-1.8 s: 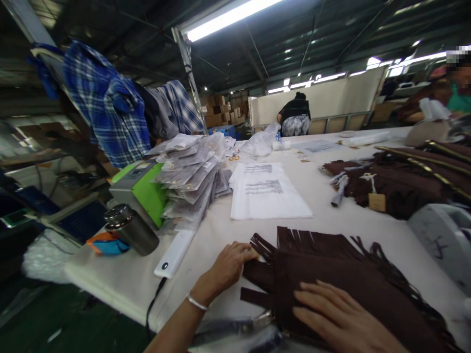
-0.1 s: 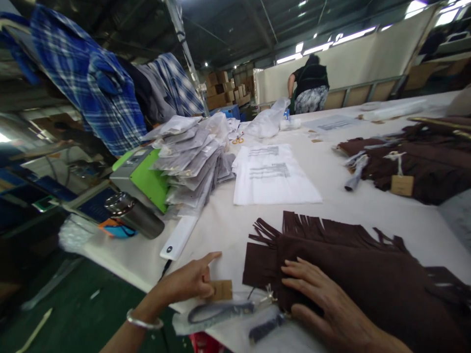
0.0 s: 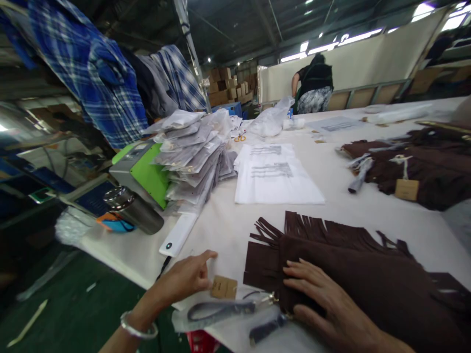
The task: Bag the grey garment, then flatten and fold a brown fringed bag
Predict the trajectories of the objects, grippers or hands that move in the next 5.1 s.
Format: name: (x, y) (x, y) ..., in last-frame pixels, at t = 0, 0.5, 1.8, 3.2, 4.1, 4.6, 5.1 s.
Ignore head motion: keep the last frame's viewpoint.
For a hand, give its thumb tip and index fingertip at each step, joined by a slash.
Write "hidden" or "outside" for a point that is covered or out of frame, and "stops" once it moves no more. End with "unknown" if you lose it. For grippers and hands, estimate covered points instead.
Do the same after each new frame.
brown fringed bag: (352, 286) (326, 271) (367, 289) (366, 291) (316, 263) (321, 248) (348, 250)
left hand: (204, 284)/(218, 257) (253, 281)/(252, 239) (289, 274)/(281, 246) (346, 299)/(322, 247) (355, 307)/(376, 291) (327, 266)/(364, 258) unknown
right hand: (297, 312)/(283, 287) (269, 254)/(253, 218) (332, 273)/(333, 278) (399, 304)/(381, 277) (426, 317)/(405, 295) (432, 333)/(392, 325) (437, 281)/(384, 249)

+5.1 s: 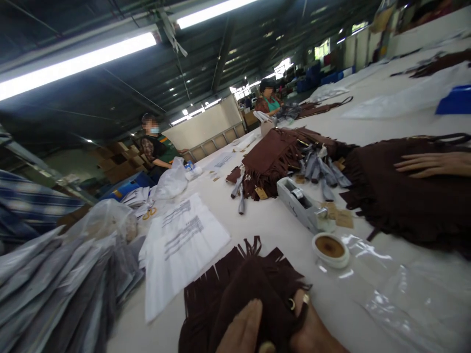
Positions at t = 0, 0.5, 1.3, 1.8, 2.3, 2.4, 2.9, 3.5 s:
brown fringed bag: (239, 302) (232, 327) outside (255, 344) (255, 351) outside (245, 352) (257, 333)
right hand: (283, 274)/(259, 270) (256, 257)/(248, 269) (239, 323)/(240, 288) (260, 336)/(260, 292) (263, 350)/(247, 315) (261, 352)/(242, 323) outside/(240, 316) (262, 263)/(265, 270)

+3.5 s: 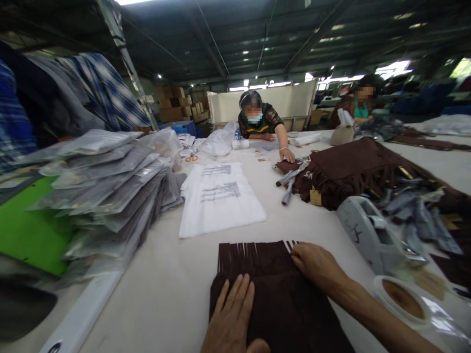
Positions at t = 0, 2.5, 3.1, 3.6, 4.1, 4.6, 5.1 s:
brown fringed bag: (276, 306) (275, 300) (267, 287) (271, 314) (267, 323) (267, 317) (268, 314)
left hand: (267, 345)/(254, 286) (205, 281)/(208, 263) (257, 259)/(258, 246) (260, 320)/(262, 321) (216, 328)/(229, 317) (229, 272)/(230, 254) (224, 262)/(225, 262)
right hand: (296, 255)/(296, 263) (290, 262)/(284, 258) (266, 263)/(264, 252) (290, 325)/(287, 334) (273, 322)/(260, 294) (245, 269)/(238, 254) (232, 273)/(225, 258)

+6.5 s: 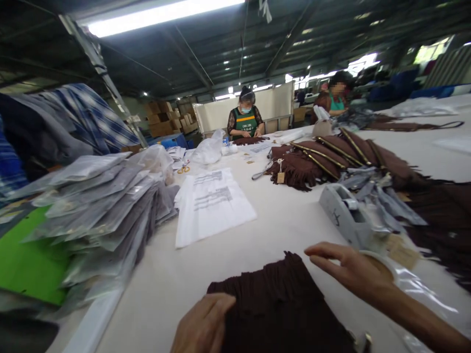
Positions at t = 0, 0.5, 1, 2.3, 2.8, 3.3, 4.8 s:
brown fringed bag: (276, 316) (284, 303) (269, 307) (278, 329) (269, 339) (270, 317) (267, 306)
left hand: (219, 322)/(235, 306) (286, 299)/(281, 256) (287, 328)/(295, 301) (268, 329)/(259, 280) (246, 318)/(236, 275) outside/(242, 307) (221, 346)/(224, 349)
right hand: (312, 261)/(305, 261) (292, 262)/(276, 265) (324, 319)/(303, 306) (316, 316)/(294, 288) (272, 320)/(256, 279) outside/(265, 313) (289, 349)/(263, 295)

